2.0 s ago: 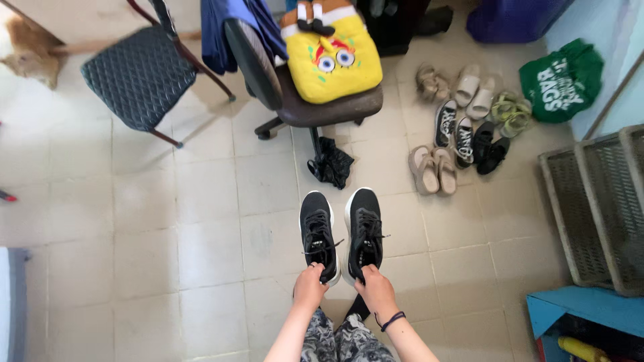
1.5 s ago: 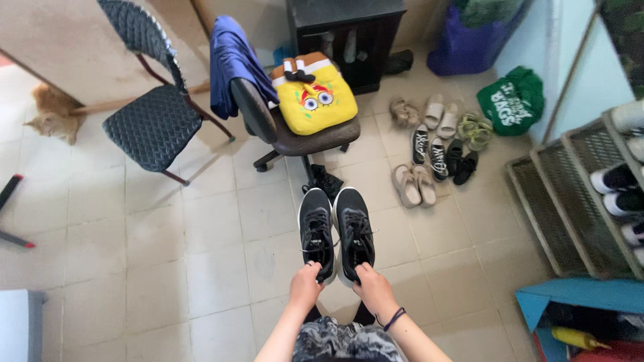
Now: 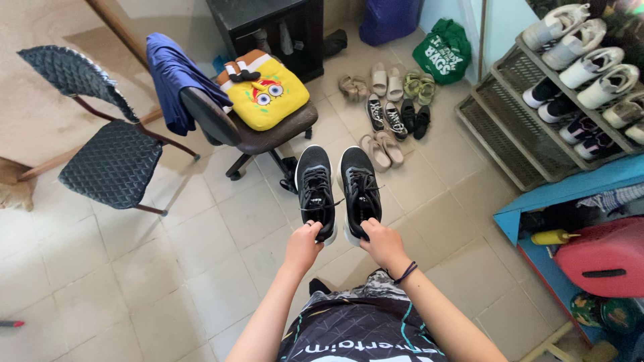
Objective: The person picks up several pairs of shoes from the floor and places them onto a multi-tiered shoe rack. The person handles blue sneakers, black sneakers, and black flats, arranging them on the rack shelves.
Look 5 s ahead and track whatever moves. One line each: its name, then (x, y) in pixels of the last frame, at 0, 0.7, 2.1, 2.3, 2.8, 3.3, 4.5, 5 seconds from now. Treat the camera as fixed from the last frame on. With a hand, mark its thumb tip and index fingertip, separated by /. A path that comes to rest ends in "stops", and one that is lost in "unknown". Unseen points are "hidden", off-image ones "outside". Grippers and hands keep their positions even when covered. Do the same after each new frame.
black sneaker with white sole: (316, 191) (358, 175) (426, 138) (433, 134) (443, 112) (455, 84) (457, 63) (472, 53)
black sneaker with white sole: (360, 192) (398, 175) (470, 149) (473, 149) (485, 131) (489, 107) (490, 82) (503, 71)
left hand: (321, 245)/(320, 230) (363, 227)/(362, 213) (421, 188)/(423, 175) (425, 183)/(428, 170) (432, 158)/(436, 144) (437, 124)/(442, 113) (439, 96)/(444, 87) (458, 85)/(461, 77)
right hand: (361, 240)/(364, 231) (399, 222)/(403, 213) (464, 191)/(467, 184) (464, 190)/(469, 183) (474, 170)/(478, 163) (473, 141)/(479, 136) (475, 111)/(480, 107) (492, 99)/(496, 94)

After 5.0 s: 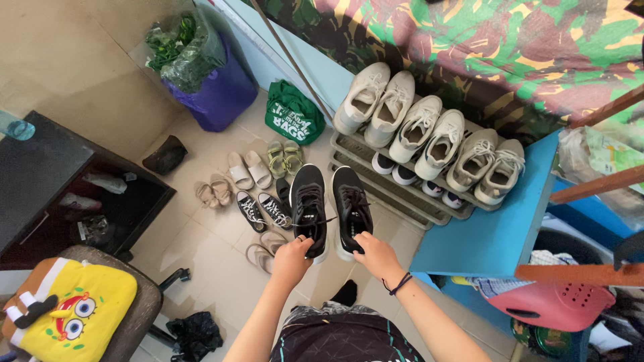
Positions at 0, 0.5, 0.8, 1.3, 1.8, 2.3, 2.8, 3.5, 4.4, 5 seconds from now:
black sneaker with white sole: (309, 209) (325, 198) (324, 191) (313, 173) (315, 170) (330, 157) (334, 157) (334, 160) (334, 159) (343, 152)
black sneaker with white sole: (352, 211) (366, 200) (365, 196) (358, 184) (357, 178) (363, 169) stops
left hand: (310, 258)/(310, 247) (323, 248)/(324, 235) (320, 239)/(323, 225) (306, 217)/(309, 204) (302, 209)/(308, 196) (313, 188)/(319, 177) (317, 180)/(323, 170) (315, 183)/(323, 173) (319, 177)/(322, 166) (339, 162)/(336, 155)
right hand: (355, 254)/(356, 243) (368, 241)/(370, 230) (363, 236)/(367, 226) (351, 220)/(356, 213) (348, 210)/(353, 203) (352, 197)/(356, 188) (350, 191)/(354, 185) (348, 190)/(353, 182) (354, 184)/(360, 182) (357, 187)/(363, 184)

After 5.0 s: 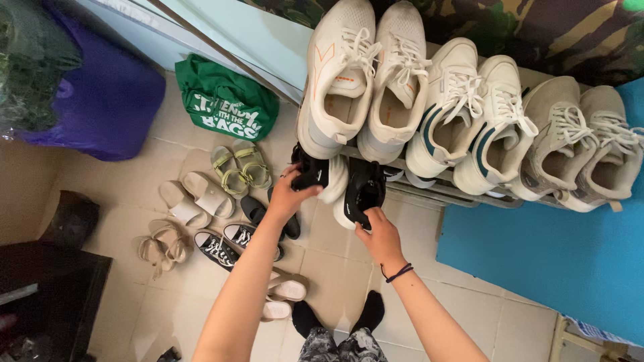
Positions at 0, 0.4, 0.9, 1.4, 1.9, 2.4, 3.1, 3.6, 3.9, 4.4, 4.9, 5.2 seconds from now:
black sneaker with white sole: (317, 172) (318, 172) (320, 174) (320, 173) (320, 173) (312, 183) (312, 182) (313, 183) (313, 188) (309, 178) (310, 173) (310, 173)
black sneaker with white sole: (361, 191) (361, 186) (363, 179) (359, 174) (357, 173) (357, 171) (356, 172) (355, 170) (355, 170) (353, 169) stops
left hand: (318, 191)/(309, 178) (313, 173)/(304, 174) (319, 175)/(307, 183) (315, 170)/(305, 173) (315, 168)/(303, 172) (311, 197)/(297, 201) (323, 206)/(303, 196) (324, 206)/(300, 196) (322, 220)/(305, 220) (312, 213)/(318, 206) (320, 207)/(326, 198) (319, 201)/(331, 186)
right hand: (357, 223)/(364, 216) (357, 215)/(363, 206) (360, 191)/(366, 178) (358, 181)/(364, 170) (358, 179)/(364, 167) (361, 181)/(367, 165) (361, 184)/(364, 170) (358, 180)/(363, 163) (361, 179)/(364, 163) (358, 178)/(363, 164) (347, 182)/(346, 161) (352, 175)/(351, 161)

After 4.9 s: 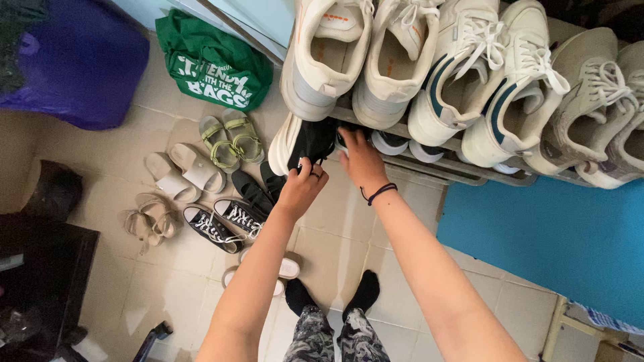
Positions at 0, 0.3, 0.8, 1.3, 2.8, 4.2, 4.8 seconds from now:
black sneaker with white sole: (302, 143) (302, 143) (308, 144) (310, 140) (321, 123) stops
left hand: (313, 181)/(319, 171) (312, 173)/(325, 158) (308, 176)/(282, 130) (301, 161)/(288, 112) (292, 147)/(282, 134) (213, 309)/(199, 307) (214, 361)/(200, 357)
right hand: (342, 153)/(342, 130) (348, 146)/(348, 130) (350, 150)/(351, 132) (350, 147)/(354, 132) (359, 181)/(367, 151) (291, 250)/(275, 237) (292, 283)/(279, 269)

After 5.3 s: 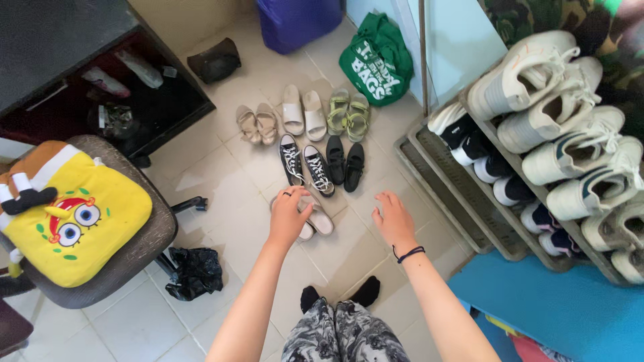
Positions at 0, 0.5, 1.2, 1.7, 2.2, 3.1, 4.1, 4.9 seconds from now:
black flat with straps: (335, 160) (335, 160) (335, 160) (335, 160) (335, 160) (341, 156) (343, 154) (353, 153)
black flat with straps: (353, 167) (353, 167) (353, 167) (353, 167) (353, 167) (362, 168) (363, 165) (374, 168)
left hand: (312, 205)/(307, 194) (344, 199)/(338, 187) (346, 199)/(343, 195) (349, 196)/(346, 192) (346, 189)/(344, 181) (345, 182)/(346, 177) (351, 183)/(349, 174) (357, 183)/(356, 172)
right hand: (376, 210)/(376, 198) (385, 205)/(385, 195) (363, 208)/(364, 202) (360, 201)/(366, 189) (354, 196)/(359, 188) (362, 194)/(361, 185) (363, 189)/(363, 182) (369, 183)/(376, 173)

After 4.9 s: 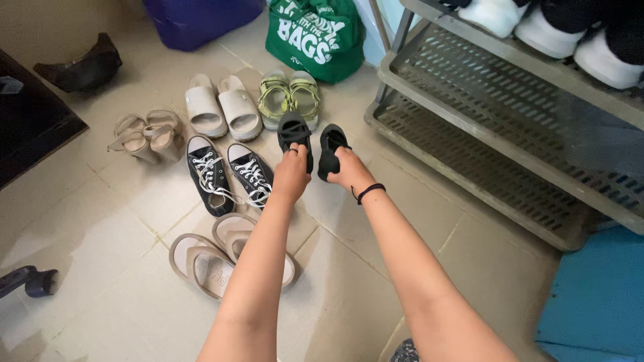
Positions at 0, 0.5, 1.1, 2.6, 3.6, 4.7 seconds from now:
black flat with straps: (295, 141) (307, 111) (381, 102) (548, 137) (587, 147) (578, 149)
black flat with straps: (332, 151) (356, 122) (437, 116) outside outside outside
left hand: (308, 178)/(302, 155) (319, 163)/(317, 141) (386, 155)/(391, 132) (519, 194)/(541, 169) (541, 205)/(567, 185) (539, 204)/(559, 190)
right hand: (329, 177)/(337, 159) (348, 166)/(360, 143) (412, 168)/(428, 146) (581, 217)/(609, 202) (616, 206)/outside (620, 211)/outside

